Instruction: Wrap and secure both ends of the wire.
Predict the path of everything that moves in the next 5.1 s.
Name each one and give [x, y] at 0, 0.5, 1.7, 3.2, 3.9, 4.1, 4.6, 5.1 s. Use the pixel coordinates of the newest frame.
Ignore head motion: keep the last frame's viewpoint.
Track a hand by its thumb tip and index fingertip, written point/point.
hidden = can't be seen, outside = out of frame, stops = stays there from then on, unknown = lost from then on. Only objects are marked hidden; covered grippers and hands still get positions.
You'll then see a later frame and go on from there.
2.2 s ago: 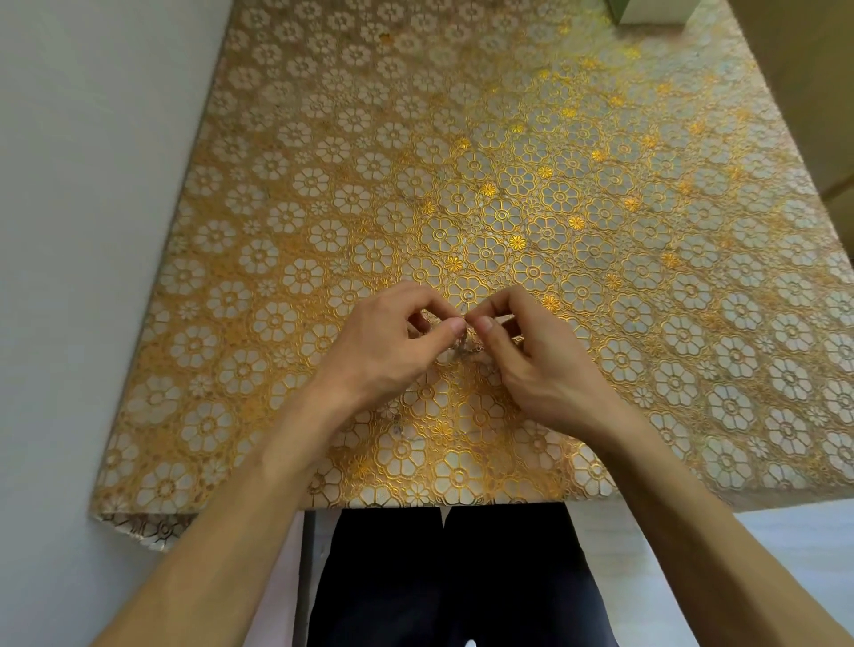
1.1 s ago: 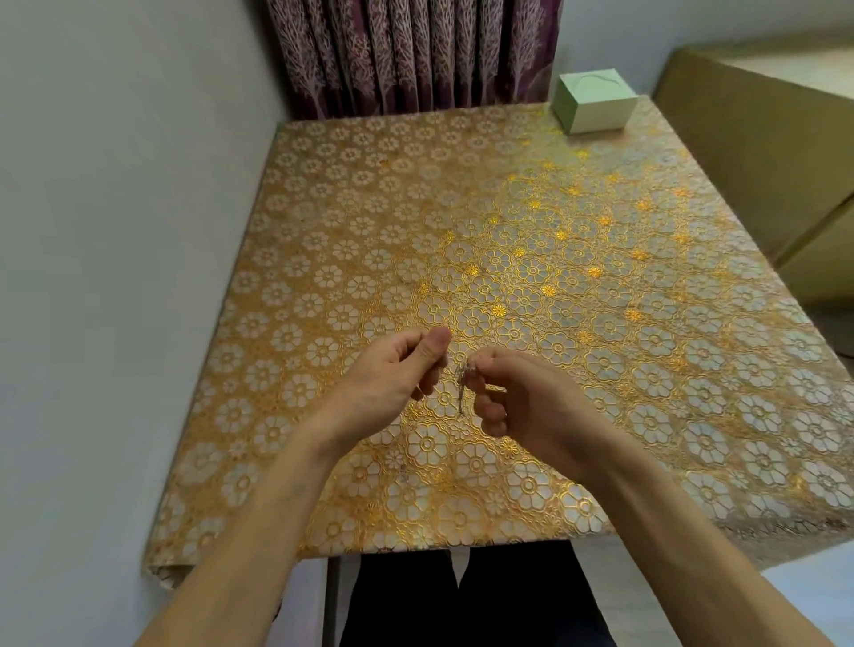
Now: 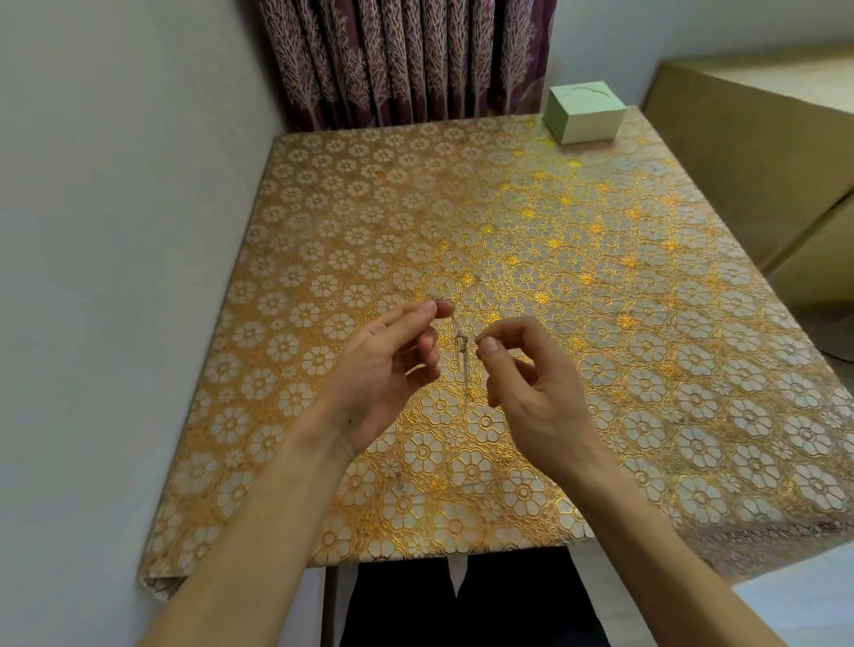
thin silver wire chain: [462, 347] [449, 342] [459, 355] [465, 369] [463, 366] [458, 378] [477, 375] [479, 374]
left hand: [436, 309]/[458, 314] [449, 303]/[455, 314] [468, 361]/[433, 346] [442, 388]/[432, 369] [423, 376]/[429, 361] [427, 362]/[438, 351] [450, 354]/[473, 372] [472, 370]/[468, 383]
right hand: [483, 340]/[481, 345] [462, 331]/[450, 318] [471, 344]/[463, 363] [506, 335]/[506, 335] [518, 337]/[512, 341] [505, 362]/[503, 365] [519, 356]/[508, 353] [517, 372]/[511, 368]

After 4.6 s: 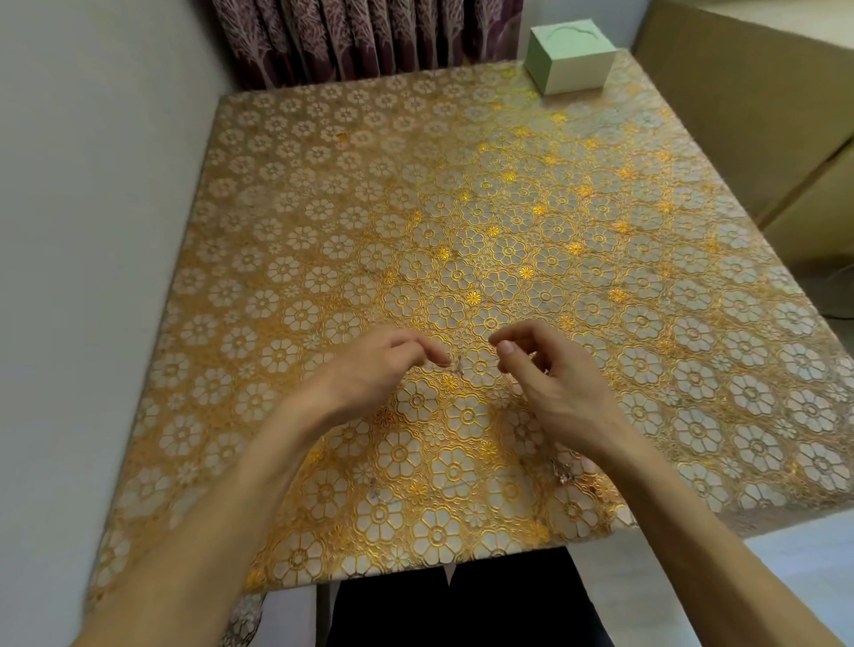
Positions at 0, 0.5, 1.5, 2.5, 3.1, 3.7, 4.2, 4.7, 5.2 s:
thin silver wire chain: [456, 367] [459, 365] [458, 345] [463, 356] [456, 368] [453, 366] [453, 362] [447, 378] [440, 371]
left hand: [424, 345]/[451, 363] [450, 361]/[447, 376] [445, 348]/[451, 342] [435, 367]/[431, 355] [457, 372]/[431, 382] [435, 370]/[423, 369] [435, 372]/[428, 348] [460, 359]/[455, 360] [439, 352]/[445, 352]
right hand: [502, 343]/[490, 340] [501, 360]/[494, 356] [474, 351]/[470, 356] [478, 341]/[475, 358] [456, 346]/[458, 363] [466, 341]/[465, 365] [468, 341]/[458, 355] [462, 356]/[454, 354] [475, 345]/[474, 332]

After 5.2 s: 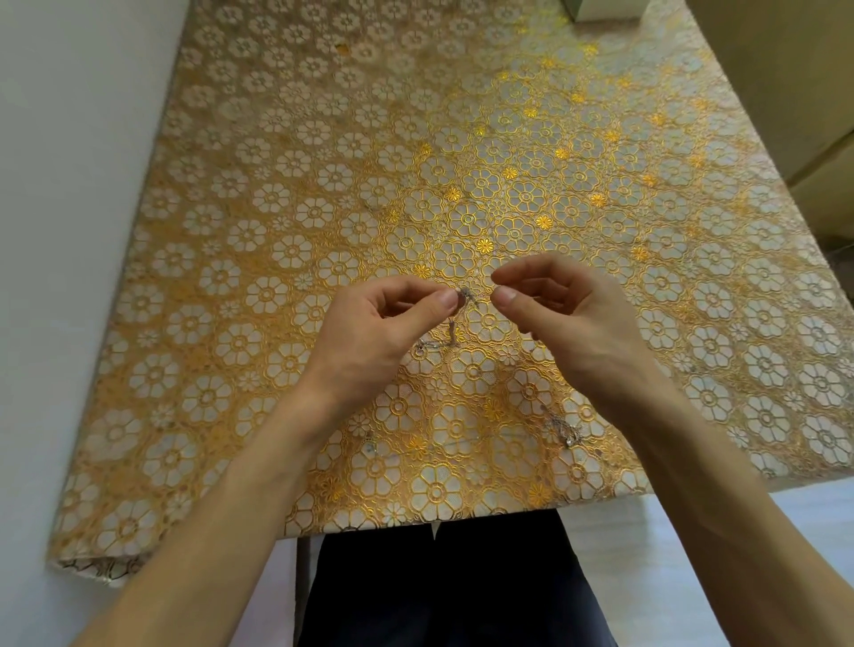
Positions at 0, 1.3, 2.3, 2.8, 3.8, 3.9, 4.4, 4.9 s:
thin silver wire chain: [454, 320] [474, 314] [452, 303] [456, 309] [483, 335] [479, 339] [461, 330] [439, 329]
left hand: [454, 298]/[461, 299] [469, 310]/[471, 311] [439, 272]/[457, 282] [445, 289]/[457, 296] [472, 329]/[479, 333] [473, 336]/[475, 344] [441, 296]/[450, 301] [404, 288]/[421, 288]
right hand: [495, 293]/[494, 278] [479, 286]/[484, 270] [479, 303]/[476, 303] [464, 309]/[462, 319] [482, 316]/[475, 327] [480, 321]/[479, 330] [516, 312]/[510, 332] [537, 294]/[534, 321]

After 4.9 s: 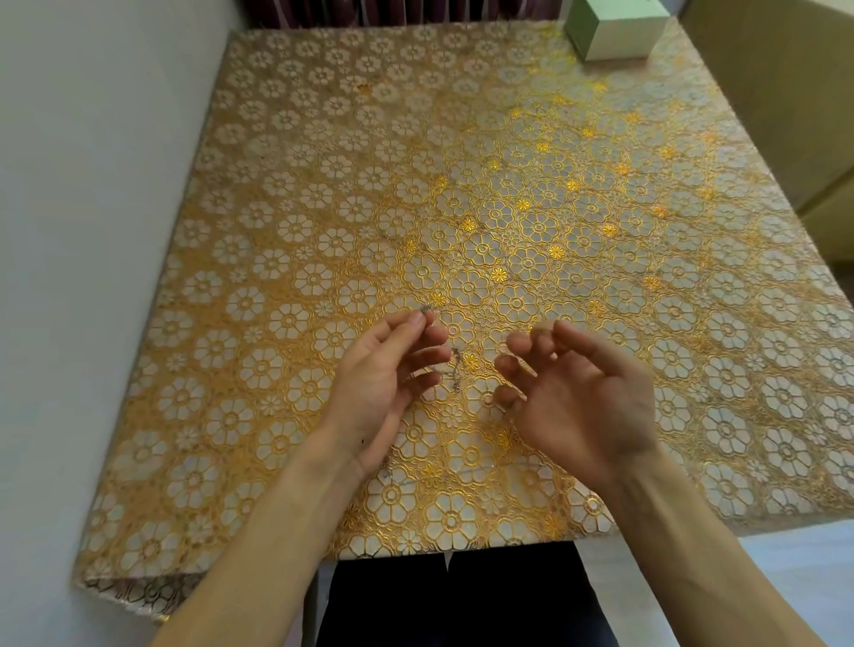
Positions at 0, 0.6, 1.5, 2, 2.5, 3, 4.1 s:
thin silver wire chain: [455, 358] [429, 339] [445, 340] [501, 344] [530, 323] [501, 329] [463, 373]
left hand: [422, 318]/[438, 317] [386, 295]/[395, 287] [446, 295]/[455, 292] [485, 314]/[487, 288] [528, 339]/[535, 304] [471, 330]/[473, 339] [448, 372]/[440, 354]
right hand: [551, 326]/[549, 352] [557, 326]/[546, 335] [474, 297]/[468, 309] [499, 277]/[488, 309] [531, 288]/[531, 291] [547, 269]/[555, 295] [531, 377]/[533, 363]

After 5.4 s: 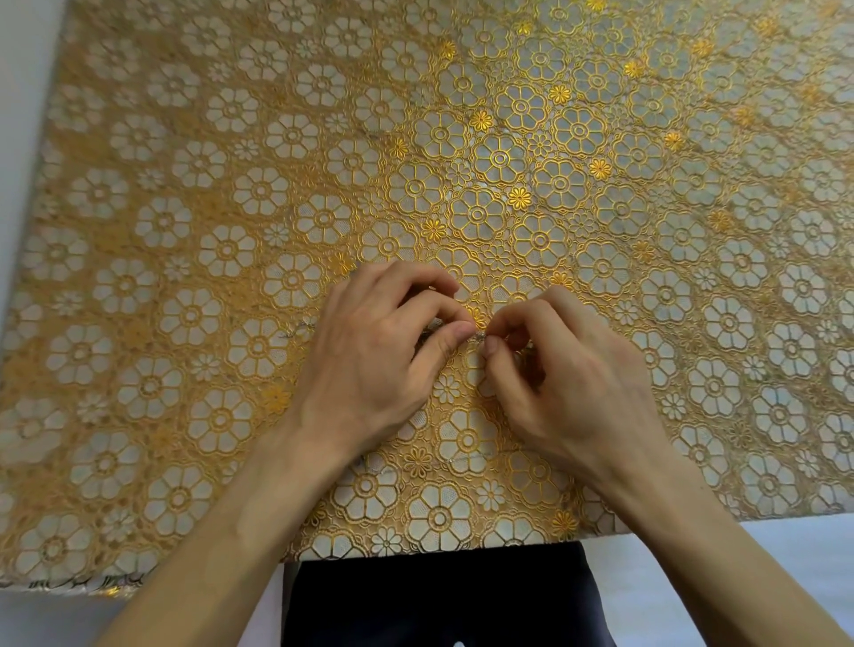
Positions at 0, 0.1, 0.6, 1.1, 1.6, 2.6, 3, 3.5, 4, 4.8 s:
thin silver wire chain: [478, 336] [479, 338] [469, 333] [479, 336] [484, 332] [470, 325] [471, 327] [459, 332] [451, 330] [481, 318]
left hand: [469, 319]/[458, 316] [467, 318]/[455, 317] [474, 336]/[472, 315] [481, 330]/[472, 331] [478, 325]/[474, 324] [474, 289]/[462, 300] [476, 280]/[466, 312] [456, 234]/[459, 303] [458, 196]/[435, 262] [515, 318]/[501, 306]
right hand: [489, 339]/[494, 331] [498, 341]/[503, 332] [504, 331]/[504, 332] [511, 324]/[514, 327] [504, 329]/[506, 320] [487, 330]/[494, 309] [489, 327]/[492, 326] [491, 321]/[491, 324] [497, 326]/[500, 330] [528, 305]/[518, 311]

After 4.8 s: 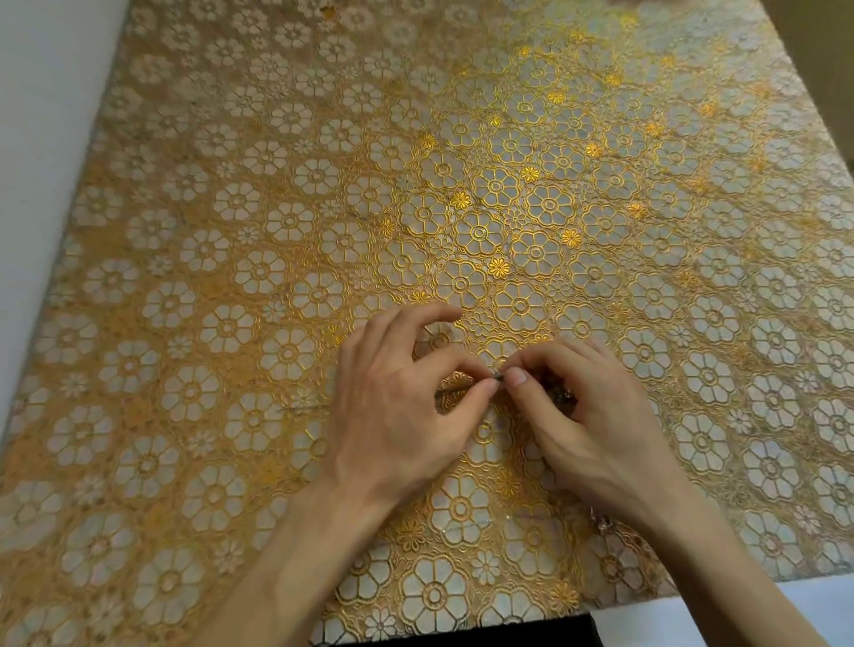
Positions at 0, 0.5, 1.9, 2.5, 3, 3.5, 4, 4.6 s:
thin silver wire chain: [467, 384] [469, 389] [486, 389] [479, 386] [481, 393] [485, 388] [485, 390] [479, 394]
left hand: [499, 384]/[485, 372] [497, 382]/[490, 372] [486, 384]/[483, 386] [479, 378]/[479, 387] [478, 380]/[473, 384] [478, 385]/[471, 378] [491, 393]/[481, 383] [468, 392]/[461, 386]
right hand: [510, 372]/[502, 376] [511, 374]/[503, 380] [514, 374]/[511, 369] [487, 391]/[477, 380] [494, 390]/[486, 390] [500, 381]/[494, 384] [501, 385]/[494, 382] [512, 383]/[503, 393]

